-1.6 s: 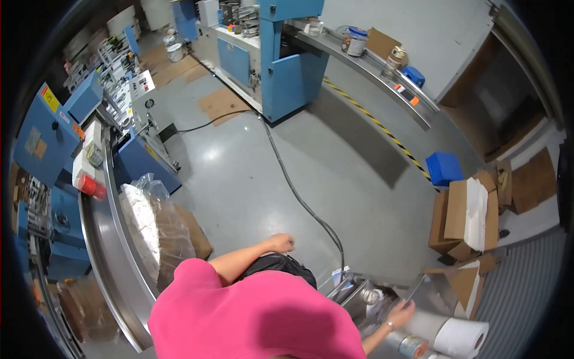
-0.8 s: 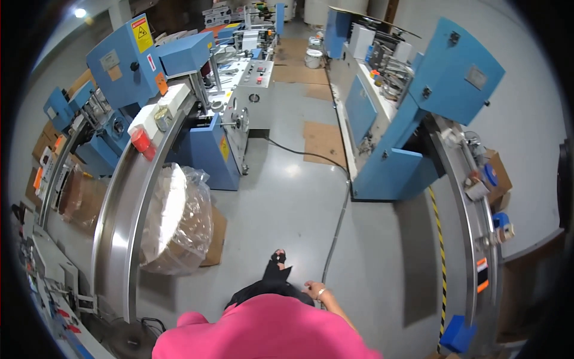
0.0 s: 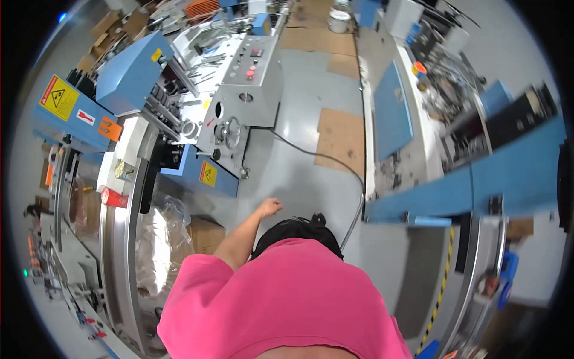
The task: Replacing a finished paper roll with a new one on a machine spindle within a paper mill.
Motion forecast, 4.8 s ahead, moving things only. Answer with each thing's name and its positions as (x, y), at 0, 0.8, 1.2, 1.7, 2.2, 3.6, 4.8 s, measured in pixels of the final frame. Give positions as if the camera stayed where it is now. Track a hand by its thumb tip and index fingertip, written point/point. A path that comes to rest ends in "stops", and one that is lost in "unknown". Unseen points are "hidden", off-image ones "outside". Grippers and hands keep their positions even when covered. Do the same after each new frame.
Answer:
white paper web: (234, 32) (234, 32) (234, 32) (234, 32) (234, 32) (234, 32) (244, 40)
left hand: (281, 204)/(279, 207) (280, 140)/(279, 144) (322, 55)/(321, 58) (291, 61)/(291, 63) (278, 28)/(278, 31) (267, 17)/(268, 18) (249, 21)/(252, 23)
right hand: (345, 254)/(344, 256) (361, 131)/(360, 134) (365, 110)/(366, 113) (356, 51)/(355, 51) (334, 34)/(334, 34) (275, 11)/(274, 14) (257, 19)/(254, 24)

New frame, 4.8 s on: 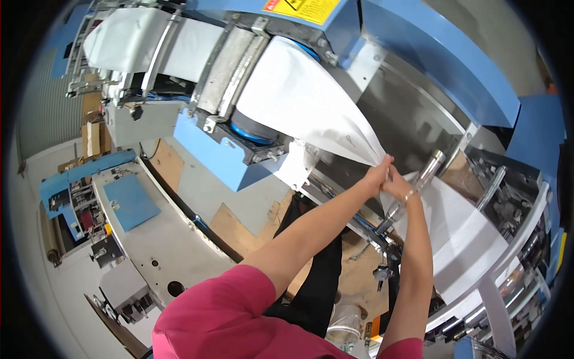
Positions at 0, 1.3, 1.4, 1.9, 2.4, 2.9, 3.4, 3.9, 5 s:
white paper strip: (453, 235) (453, 246) (454, 244) (447, 236) (447, 251) (446, 247) (447, 246) (456, 253) (456, 253)
white paper web: (305, 103) (302, 108) (303, 106) (299, 103) (321, 120) (306, 113) (315, 127) (326, 136) (329, 129)
left hand: (390, 156)/(394, 163) (387, 164)/(392, 168) (391, 163)/(393, 167) (369, 159)/(381, 168) (370, 185)/(375, 185) (368, 186)/(371, 196) (362, 199)/(363, 198) (358, 203)/(358, 201) (342, 156)/(348, 152)
right hand: (381, 184)/(388, 166) (399, 194)/(396, 202) (402, 191)/(399, 200) (409, 191)/(417, 182) (387, 179)/(392, 178) (368, 171)/(380, 161) (380, 180)/(386, 169) (382, 198)/(399, 166) (433, 167)/(429, 168)

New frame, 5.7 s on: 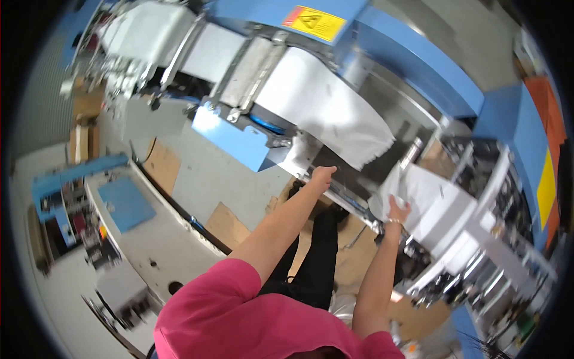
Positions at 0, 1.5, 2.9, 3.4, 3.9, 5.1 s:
white paper strip: (426, 202) outside outside outside outside outside
left hand: (332, 166)/(330, 168) (247, 237)/(266, 237) outside outside outside outside
right hand: (391, 194)/(400, 197) (331, 252)/(320, 229) outside/(352, 358) outside outside/(412, 358) (407, 350)/(408, 338)

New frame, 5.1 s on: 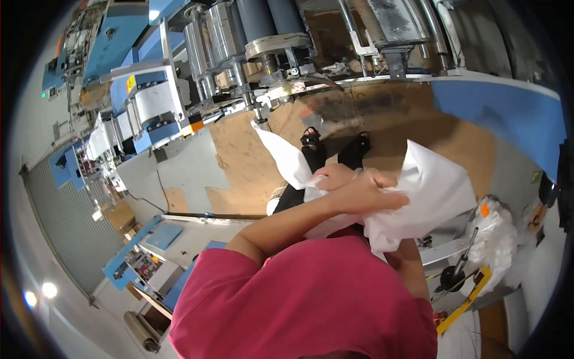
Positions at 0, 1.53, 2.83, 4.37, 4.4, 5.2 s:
white paper strip: (408, 197) (270, 181) (383, 176) (337, 158) (336, 157) (310, 136)
left hand: (398, 199)/(388, 203) (265, 180)/(272, 170) (379, 185)/(385, 174) (303, 147)/(323, 132) (302, 147)/(322, 132) (298, 138)/(290, 104)

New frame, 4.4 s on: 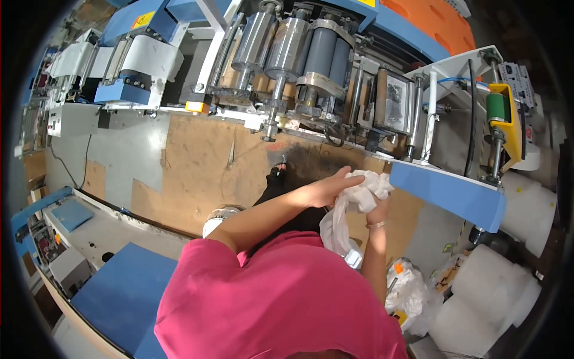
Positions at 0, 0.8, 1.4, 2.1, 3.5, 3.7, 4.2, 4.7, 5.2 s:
white paper strip: (361, 195) (362, 174) (389, 211) (385, 234) (422, 249) (432, 241) (421, 276) (418, 302) (432, 298)
left hand: (360, 179)/(351, 174) (365, 173)/(367, 148) (377, 211)/(375, 194) (396, 216)/(398, 226) (422, 242)/(429, 240) (432, 246)/(433, 241) (426, 277)/(417, 277) (429, 270)/(427, 266) (421, 202)/(420, 201)
right hand: (365, 189)/(373, 176) (379, 183)/(374, 171) (397, 216)/(400, 204) (398, 232)/(395, 227) (431, 255)/(427, 244) (427, 249)/(430, 250) (415, 277)/(419, 279) (416, 304)/(417, 308) (429, 298)/(430, 301)

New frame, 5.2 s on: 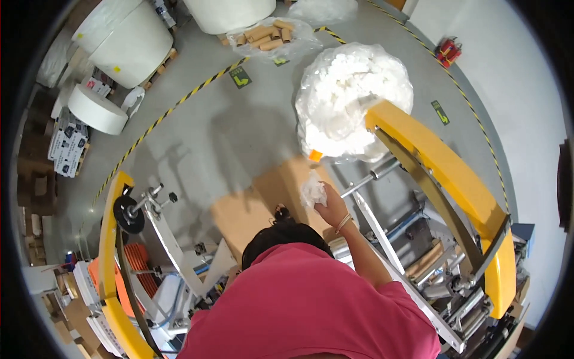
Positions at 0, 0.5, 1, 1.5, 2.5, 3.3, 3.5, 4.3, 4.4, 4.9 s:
white paper strip: (312, 190) (322, 106) (360, 94) hidden hidden hidden hidden hidden hidden hidden
small black control lever: hidden hidden hidden hidden (217, 308) (217, 312) (218, 311) (229, 299) stops
left hand: (238, 256)/(238, 260) (229, 176)/(230, 180) (230, 198)/(230, 204) (248, 216)/(248, 223) (260, 288)/(261, 289) (219, 319)/(218, 311) (221, 318)/(220, 312) (229, 296)/(232, 295) stops
right hand: (317, 204)/(320, 184) (325, 122)/(333, 106) (372, 100)/(378, 96) (369, 131)/(368, 126) (233, 208)/(233, 208) (224, 184)/(226, 183) (220, 182)/(222, 179) (225, 193)/(227, 193) (230, 191)/(232, 191) (237, 193)/(239, 190)

